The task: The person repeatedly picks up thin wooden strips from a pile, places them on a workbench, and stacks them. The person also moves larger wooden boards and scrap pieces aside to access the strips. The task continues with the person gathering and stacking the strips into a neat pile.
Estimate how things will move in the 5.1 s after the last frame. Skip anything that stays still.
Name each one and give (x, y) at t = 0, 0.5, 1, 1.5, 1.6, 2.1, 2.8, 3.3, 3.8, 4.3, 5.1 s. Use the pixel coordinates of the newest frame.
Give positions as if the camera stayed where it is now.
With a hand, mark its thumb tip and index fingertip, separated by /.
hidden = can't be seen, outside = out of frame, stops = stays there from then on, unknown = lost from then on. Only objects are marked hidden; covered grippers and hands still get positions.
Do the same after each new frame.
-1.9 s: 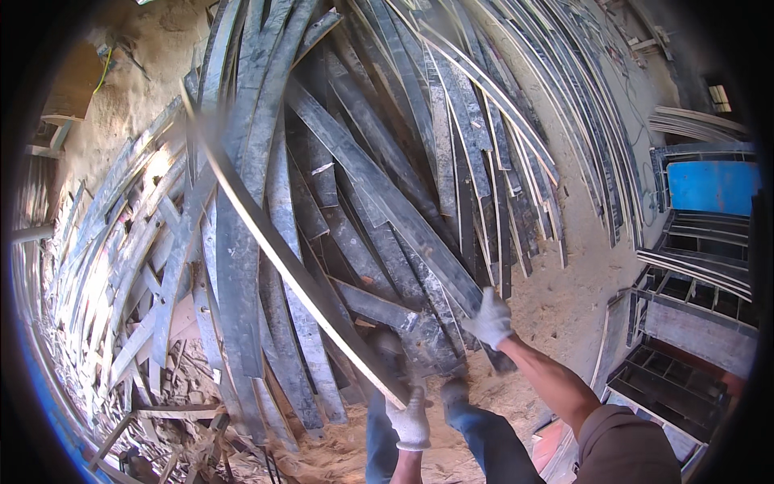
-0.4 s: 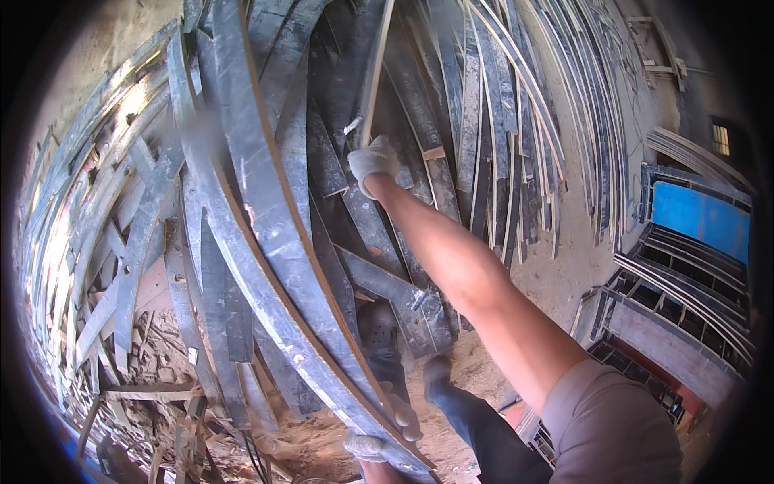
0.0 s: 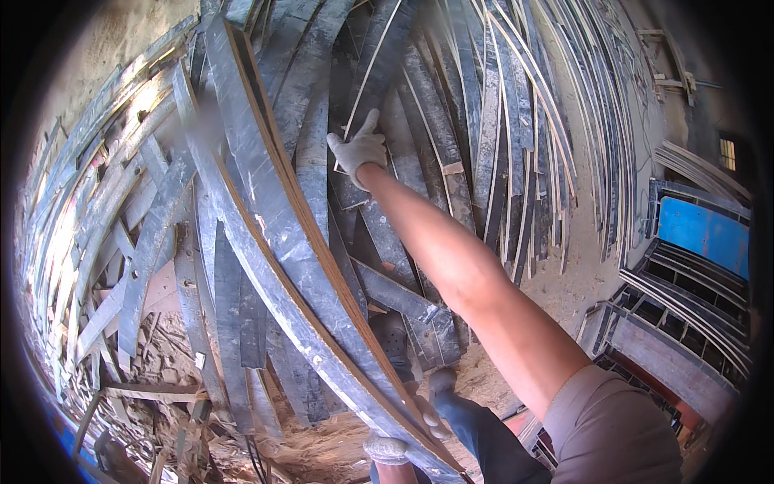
long dark plywood strip: (276, 296) (281, 304) (283, 299) (300, 272) (307, 268) (409, 342) (442, 374) (440, 404) (429, 347) (272, 399) (272, 399)
bundle of plywood strips: (290, 230) (300, 241) (300, 248) (306, 233) (321, 245) (485, 459) (522, 462) outside outside outside outside
thin dark plywood strip: (381, 58) (401, 83) (389, 97) (477, 191) (517, 250) (574, 449) hidden hidden hidden hidden hidden
left hand: (389, 443)/(408, 385) (387, 449)/(406, 387) (391, 447)/(408, 384) (428, 437)/(419, 397) (446, 438)/(432, 413) (512, 472)/(508, 465) (524, 466)/(518, 454) outside (584, 470)/(551, 438) outside outside
right hand: (332, 142)/(384, 112) (383, 164)/(415, 146) (353, 183)/(404, 155) (453, 316)/(495, 274) (496, 365)/(535, 321) (546, 471)/(542, 461) outside/(524, 475) outside outside outside outside

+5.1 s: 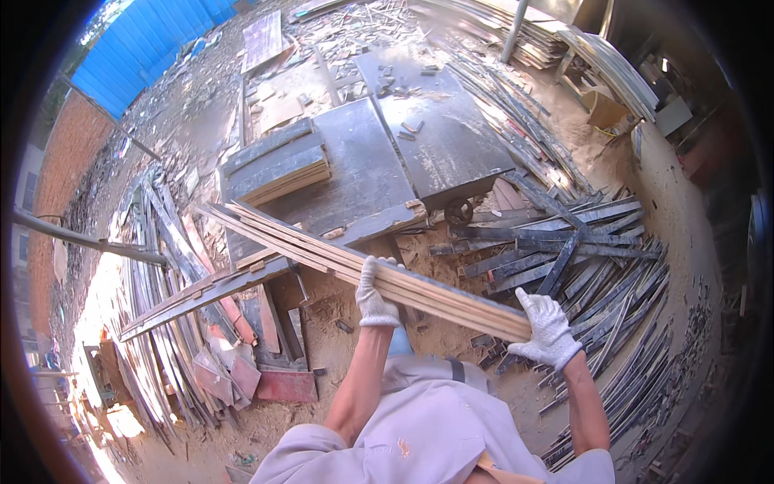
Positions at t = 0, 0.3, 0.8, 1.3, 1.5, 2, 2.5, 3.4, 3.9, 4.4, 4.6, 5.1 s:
bundle of plywood strips: (369, 273) (354, 212) (351, 195) (352, 200) (353, 200) (344, 202) (349, 206) (363, 206) (376, 203) (372, 198) stops
left hand: (371, 260)/(380, 260) (312, 206)/(323, 210) (346, 217)/(330, 180) (337, 222)/(326, 187) (336, 225)/(326, 187) (341, 223)/(327, 182) (338, 224)/(322, 182) (336, 227)/(321, 185) stops
right hand: (510, 353)/(518, 292) (456, 205)/(444, 179) (407, 181)/(400, 173) (452, 192)/(447, 169) (449, 190)/(451, 169) (450, 185)/(440, 160) (490, 177)/(485, 170) (510, 171)/(512, 169) (537, 164)/(539, 167) (432, 173)/(426, 172) (421, 177)/(414, 176) (434, 189)/(436, 184)

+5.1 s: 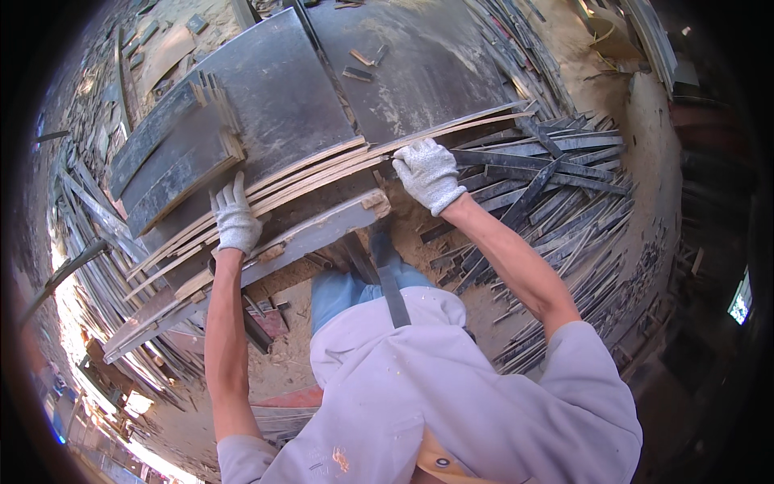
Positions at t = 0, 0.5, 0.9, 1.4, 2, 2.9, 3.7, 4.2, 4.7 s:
bundle of plywood strips: (308, 178) (307, 176) (286, 183) (275, 184) (274, 174) (270, 170) (268, 161) (269, 187) (243, 210)
thin plywood offcuts: hidden hidden hidden hidden hidden hidden (461, 101) (451, 89) (464, 163)
sliding saw table with fence: (256, 136) (256, 136) (254, 136) (251, 137) (249, 127) (241, 116) (235, 96) (250, 115) (246, 135)
left hand: (265, 215)/(238, 171) (262, 214)/(240, 171) (256, 212)/(246, 186) (258, 206)/(246, 181) (257, 195)/(243, 174) (245, 195)/(240, 171) (239, 185)/(233, 164) (260, 203)/(249, 182) (353, 211)/(310, 156)
right hand: (396, 162)/(399, 153) (380, 160)/(385, 161) (314, 193)/(303, 152) (306, 176)/(300, 161) (306, 166)/(298, 150) (303, 163)/(297, 148) (298, 155)/(291, 138) (480, 98)/(470, 57) (481, 218)/(479, 202)

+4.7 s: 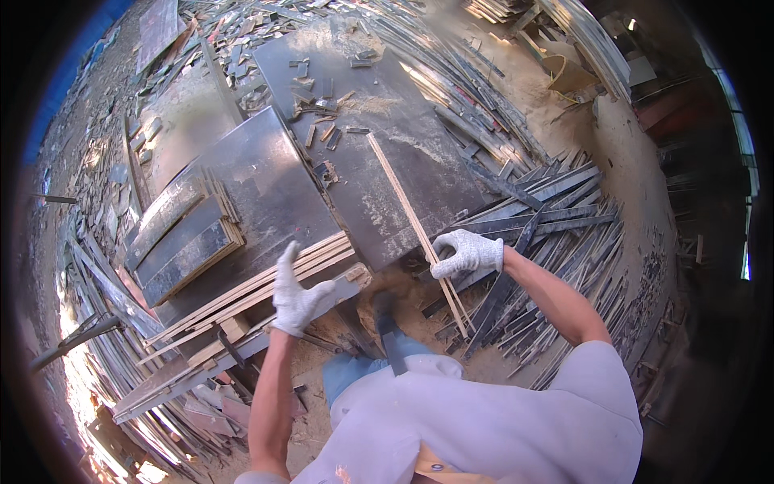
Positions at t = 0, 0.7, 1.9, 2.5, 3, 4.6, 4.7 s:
bundle of plywood strips: (260, 287) (260, 287) (260, 287) (220, 300) (309, 93) (359, 248) (359, 248)
thin plywood offcuts: (418, 232) (413, 272) hidden hidden hidden hidden hidden
left hand: (333, 283)/(296, 242) (423, 305)/(419, 265) (314, 322)/(316, 310) (244, 318)/(259, 283) (315, 261)/(280, 262) (310, 283)/(289, 264) (306, 285)/(285, 266)
right hand: (434, 275)/(436, 263) (505, 307)/(492, 282) (306, 216)/(302, 143) (316, 288)/(312, 256) (373, 279)/(342, 244) (428, 221)/(409, 202) (428, 221)/(407, 201)

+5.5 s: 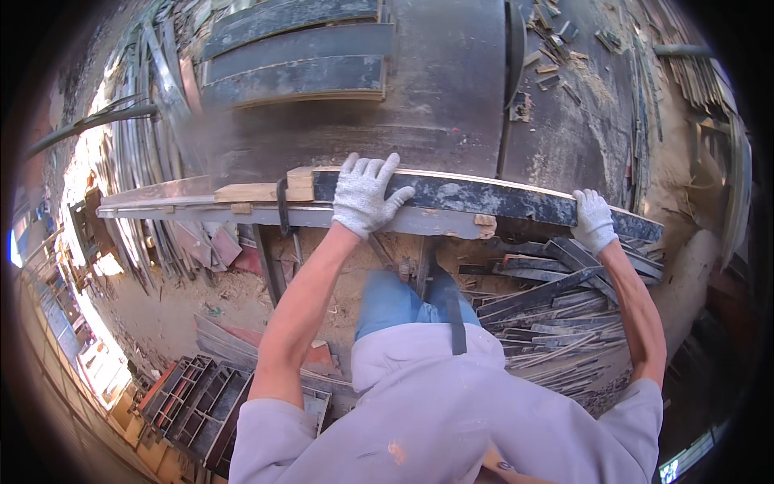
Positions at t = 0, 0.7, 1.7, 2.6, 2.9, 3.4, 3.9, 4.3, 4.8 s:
bundle of plywood strips: (490, 197) (513, 173) (508, 171) (605, 235) (592, 200) (589, 198) (563, 173) (525, 191) (549, 238)
stack of short plywood slats: hidden hidden hidden (416, 165) (404, 143) outside outside stops
sliding saw table with fence: (357, 103) (373, 61) (365, 65) (356, 76) (375, 98) stops
left hand: (409, 190)/(396, 158) (400, 159)/(390, 139) (398, 146)/(387, 137) (403, 178)/(393, 147) (392, 170)/(387, 130) outside (305, 2)/outside (463, 66)/(453, 64) (331, 23)/(337, 23)
right hand: (576, 221)/(574, 193) (581, 189)/(580, 171) (585, 180)/(583, 166) (585, 259)/(609, 241) (576, 246)/(599, 223) (575, 248)/(598, 224) (550, 234)/(568, 200) (515, 223)/(500, 191) (546, 281)/(549, 238)

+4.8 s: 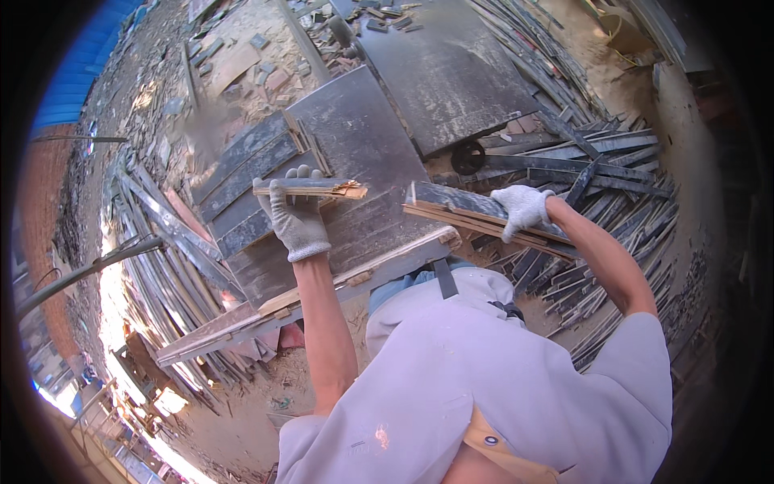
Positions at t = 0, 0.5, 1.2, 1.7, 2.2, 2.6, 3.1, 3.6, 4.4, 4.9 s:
bundle of plywood strips: (484, 215) (541, 231) (541, 244) (534, 283) (528, 338) (533, 352) (518, 328) (526, 366) (449, 258) (423, 254)
short broken plywood piece: (311, 189) (423, 211) (437, 214) (435, 203) (428, 191) (415, 194) (386, 194) hidden hidden hidden
left hand: (276, 184)/(278, 177) (397, 206)/(392, 210) (429, 253)/(416, 215) (425, 240)/(415, 204) (421, 228)/(409, 190) (429, 222)/(408, 188) (386, 203)/(383, 196) (632, 364)/(656, 294) (354, 192)/(358, 194) (296, 224)/(312, 219)
right hand: (506, 242)/(497, 210) (538, 245)/(541, 216) (537, 262)/(546, 236) (529, 303)/(542, 277) (519, 353)/(532, 333) (522, 366)/(537, 349) (508, 344)/(527, 328) (519, 338)/(538, 315) (474, 303)/(473, 268) (485, 289)/(473, 251)

